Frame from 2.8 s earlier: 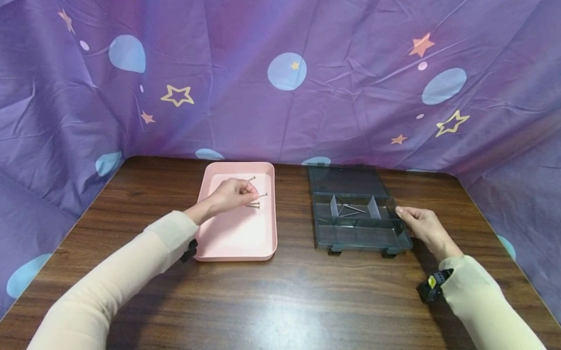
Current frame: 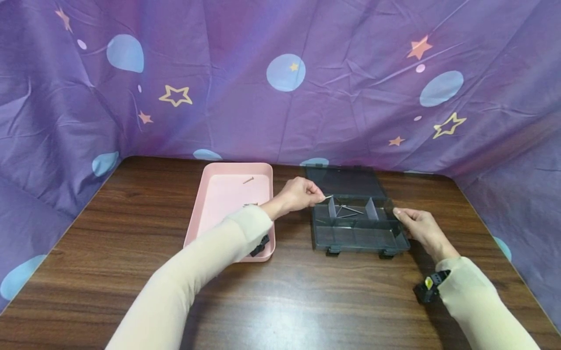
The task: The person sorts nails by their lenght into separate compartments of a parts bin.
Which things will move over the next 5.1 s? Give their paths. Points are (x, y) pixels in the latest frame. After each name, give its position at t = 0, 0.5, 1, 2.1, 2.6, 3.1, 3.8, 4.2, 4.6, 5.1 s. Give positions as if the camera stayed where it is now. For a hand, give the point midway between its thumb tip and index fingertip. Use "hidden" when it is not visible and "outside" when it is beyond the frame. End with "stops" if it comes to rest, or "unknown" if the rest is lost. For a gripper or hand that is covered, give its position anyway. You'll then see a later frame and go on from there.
short brass nail: (328, 197) (328, 203) (321, 215) hidden hidden hidden hidden hidden hidden hidden
left hand: (330, 199) (331, 203) (331, 204) (317, 195) (293, 186) (271, 189) (258, 197) (257, 201) (256, 204) (255, 205)

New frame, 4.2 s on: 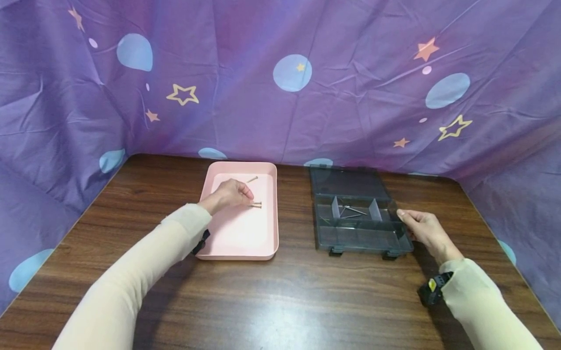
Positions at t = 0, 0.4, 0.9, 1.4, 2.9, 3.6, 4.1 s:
short brass nail: (256, 203) (256, 203) (256, 203) (256, 203) (256, 200) (266, 191) (292, 191)
left hand: (261, 200) (260, 203) (259, 204) (258, 205) (259, 201) (268, 193) (292, 193)

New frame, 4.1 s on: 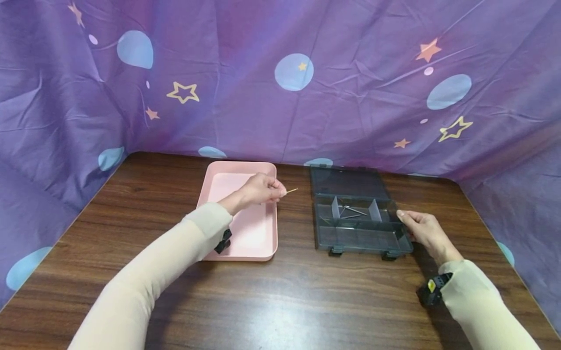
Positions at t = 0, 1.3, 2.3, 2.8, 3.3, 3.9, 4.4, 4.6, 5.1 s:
short brass nail: (292, 191) (329, 199) hidden hidden hidden hidden hidden hidden hidden
left hand: (292, 193) (330, 201) (329, 204) (327, 202) (305, 192) (280, 190) (267, 193) (264, 195) (262, 199)

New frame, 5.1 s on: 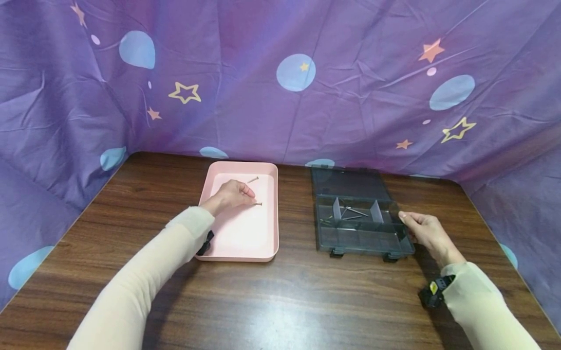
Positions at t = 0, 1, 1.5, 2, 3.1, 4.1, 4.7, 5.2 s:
short brass nail: (257, 204) (257, 204) (257, 203) (258, 202) (264, 189) (301, 188) (325, 197) (331, 201)
left hand: (263, 199) (263, 202) (263, 203) (263, 202) (270, 190) (305, 190) (328, 198) (334, 202)

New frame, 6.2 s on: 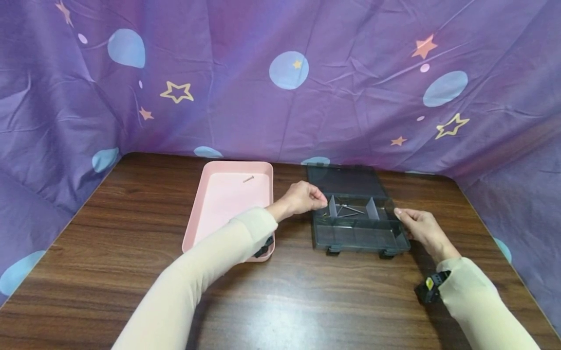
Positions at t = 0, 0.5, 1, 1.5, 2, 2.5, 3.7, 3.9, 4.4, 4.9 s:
left hand: (332, 204) (326, 197) (303, 184) (284, 179) (270, 177) (261, 176) (257, 179) stops

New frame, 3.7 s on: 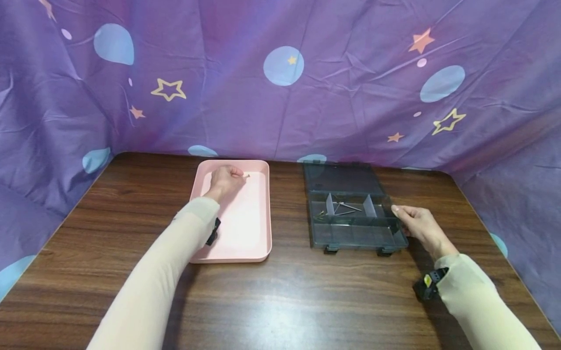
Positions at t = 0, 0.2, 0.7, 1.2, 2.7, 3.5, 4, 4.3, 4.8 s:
short brass nail: (245, 177) (245, 177) (245, 177) (245, 176) (243, 173) (252, 170) (276, 173) (289, 177) (307, 186)
left hand: (253, 178) (252, 179) (252, 179) (251, 180) (250, 177) (258, 173) (281, 175) (294, 179) (310, 186)

